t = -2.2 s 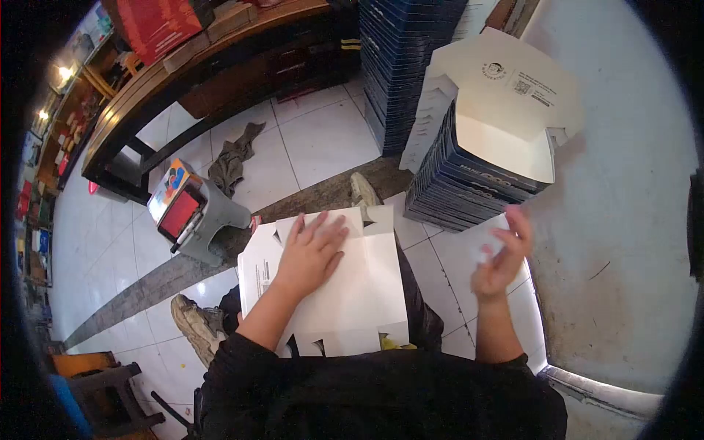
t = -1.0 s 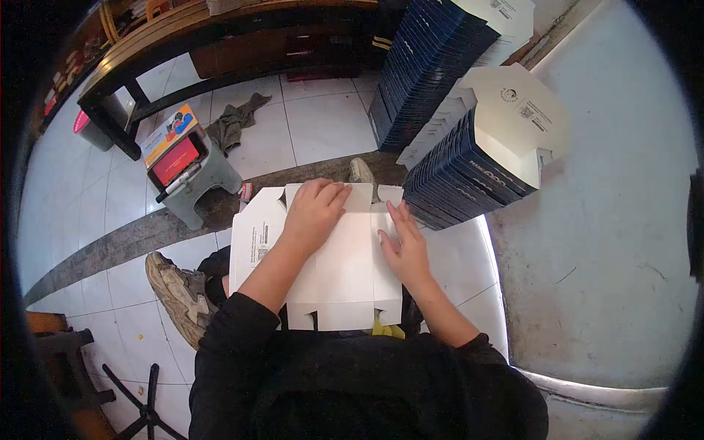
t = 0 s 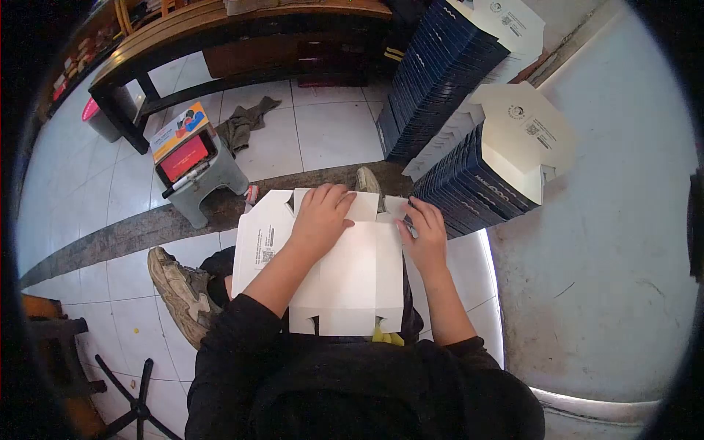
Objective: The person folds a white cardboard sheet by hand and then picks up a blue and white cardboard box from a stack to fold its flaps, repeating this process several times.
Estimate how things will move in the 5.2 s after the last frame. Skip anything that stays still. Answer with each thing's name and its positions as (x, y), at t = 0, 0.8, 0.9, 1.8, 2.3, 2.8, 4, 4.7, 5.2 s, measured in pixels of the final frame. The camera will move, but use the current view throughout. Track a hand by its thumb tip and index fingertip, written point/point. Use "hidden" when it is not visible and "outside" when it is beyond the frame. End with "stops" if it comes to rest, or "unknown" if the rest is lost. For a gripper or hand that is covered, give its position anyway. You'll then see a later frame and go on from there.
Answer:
blue and white cardboard box: (332, 262) (333, 268) (333, 270) (270, 181) (285, 164) (388, 189) (358, 234) (339, 256) (356, 258)
left hand: (349, 225)/(353, 194) (356, 223)/(360, 210) (354, 225)/(356, 219) (320, 239)/(335, 206) (341, 227)/(359, 211) (337, 237)/(348, 215) (314, 248)/(328, 214) (288, 206)/(304, 161) (328, 212)/(341, 198)
right hand: (402, 222)/(406, 208) (411, 227)/(410, 222) (414, 226)/(413, 220) (397, 251)/(396, 239) (375, 247)/(381, 231) (411, 201)/(403, 174) (390, 249)/(419, 180) (362, 301)/(369, 270) (402, 231)/(411, 180)

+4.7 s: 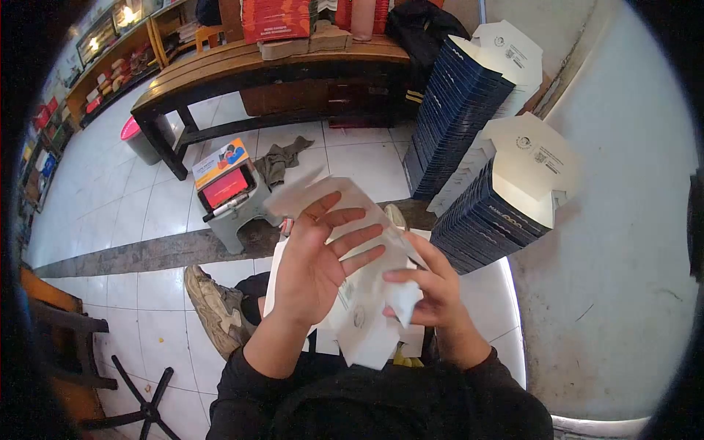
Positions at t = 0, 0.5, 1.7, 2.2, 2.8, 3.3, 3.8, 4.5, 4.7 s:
blue and white cardboard box: (363, 269) (379, 273) (364, 230) (367, 226) (583, 160) (567, 160) (562, 186) (548, 190) (548, 186)
left hand: (324, 227)/(337, 193) (356, 236)/(367, 225) (369, 270)/(372, 229) (371, 273)/(377, 235) (453, 175)/(477, 130) (490, 199)/(494, 165) (491, 193)/(495, 192) (495, 152)/(493, 161) (500, 153)/(494, 161)
right hand: (382, 312)/(388, 283) (416, 251)/(425, 210) (406, 239)/(420, 232) (393, 268)/(393, 259) (551, 220)/(565, 222) (546, 220)/(557, 222) (580, 220)/(560, 195) (566, 214)/(557, 211) (563, 212)/(554, 209)

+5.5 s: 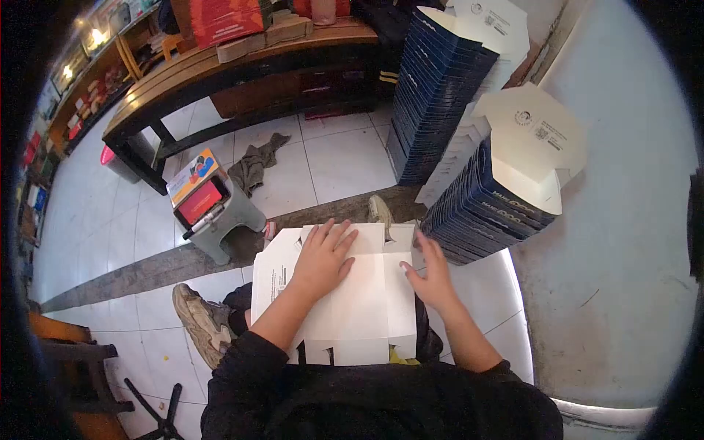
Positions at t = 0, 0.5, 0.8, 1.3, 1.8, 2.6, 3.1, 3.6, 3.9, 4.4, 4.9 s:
blue and white cardboard box: (343, 295) (344, 300) (341, 303) (338, 304) (285, 279) (247, 225) (267, 227) (274, 223) (279, 177) (368, 242) (362, 235)
left hand: (350, 260)/(354, 230) (349, 261)/(347, 228) (339, 261)/(343, 241) (324, 264)/(323, 252) (252, 278)/(262, 246) (320, 298)/(332, 278) (321, 282)/(339, 265) (350, 294)/(365, 275) (328, 282)/(331, 245) (339, 301)/(334, 264) (346, 315)/(345, 299)
right hand: (405, 266)/(419, 233) (403, 263)/(411, 229) (398, 266)/(404, 244) (402, 253)/(404, 239) (355, 364)/(353, 354) (374, 308)/(375, 297) (353, 311)/(353, 295) (371, 289)/(369, 288) (349, 304)/(351, 267) (392, 260)/(393, 230) (429, 236)/(430, 203)

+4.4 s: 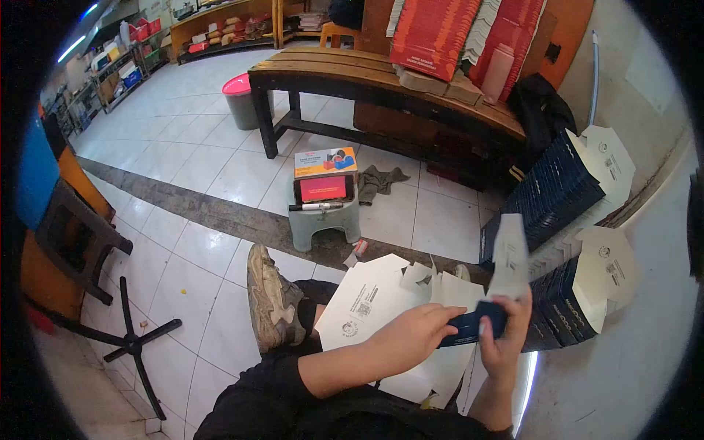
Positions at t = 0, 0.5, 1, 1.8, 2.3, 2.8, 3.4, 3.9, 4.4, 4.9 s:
blue and white cardboard box: (489, 297) (487, 290) (460, 317) (442, 303) (450, 304) (451, 304) (633, 273) (623, 286) (621, 288) (613, 288)
left hand: (453, 331)/(463, 302) (448, 345)/(450, 333) (420, 316)/(433, 279) (438, 316)/(452, 302) (423, 339)/(433, 327) (438, 344)/(453, 312) (508, 284)/(531, 257) (563, 294)/(575, 285) (564, 280)/(571, 276) (579, 256)/(574, 255)
right hand: (494, 318)/(507, 296) (529, 309)/(534, 287) (487, 326)/(501, 300) (446, 346)/(463, 325) (467, 341)/(469, 302) (465, 332)/(471, 320) (608, 339)/(611, 344) (596, 323)/(598, 331) (619, 329)/(611, 302) (613, 331)/(605, 311)

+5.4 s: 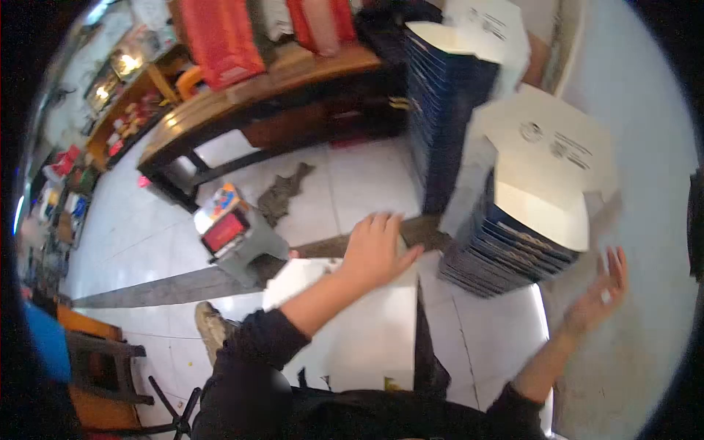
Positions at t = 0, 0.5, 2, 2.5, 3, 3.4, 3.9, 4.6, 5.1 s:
blue and white cardboard box: (357, 324) (349, 325) (226, 261) (298, 235) (325, 293) (334, 279) (252, 297) (244, 313) (277, 312)
left hand: (417, 250)/(400, 215) (360, 297)/(358, 266) (274, 321)/(279, 303) (293, 321)/(304, 305) (300, 331)/(305, 312) (309, 340)/(301, 340) (236, 329)/(247, 288) (279, 331)/(289, 317) (311, 347)/(305, 307)
right hand: (611, 283)/(618, 258) (545, 299)/(559, 276) (313, 330)/(297, 324) (331, 312)/(327, 285) (322, 308)/(319, 293) (393, 271)/(403, 235) (309, 355)/(283, 342) (294, 340)/(299, 325) (319, 348)/(313, 333)

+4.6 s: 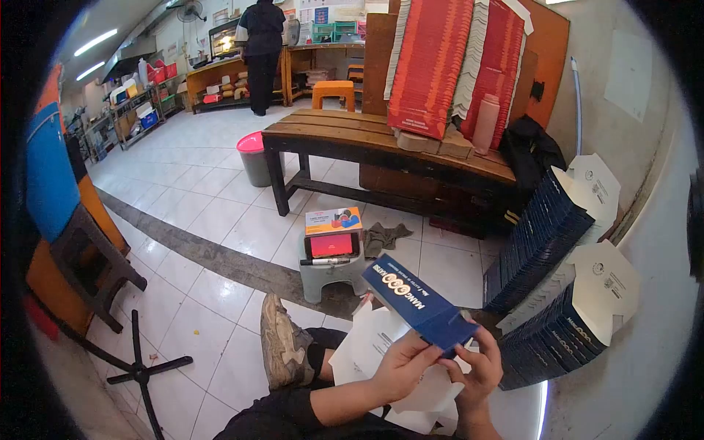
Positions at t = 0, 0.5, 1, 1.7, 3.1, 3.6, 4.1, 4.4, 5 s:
blue and white cardboard box: (418, 324) (417, 333) (481, 327) (631, 293) (604, 296) (601, 289) stops
blue and white cardboard box: (357, 363) (357, 363) (357, 363) (357, 363) (357, 363) (450, 371) (427, 362) (402, 351) (368, 293)
left hand: (434, 348)/(448, 339) (415, 374)/(427, 340) (406, 370)/(420, 373) (558, 319)/(573, 307) (575, 282)/(568, 281) (472, 337)/(478, 316) (451, 347)/(461, 341) (451, 341)/(465, 329) (434, 336)/(442, 311)
right hand: (439, 359)/(455, 347) (431, 376)/(435, 361) (488, 369)/(498, 346) (605, 337)/(612, 344) (616, 339)/(609, 338) (611, 372)/(620, 354) (558, 367)/(576, 352) (476, 362)/(488, 347) (485, 360)/(489, 355)

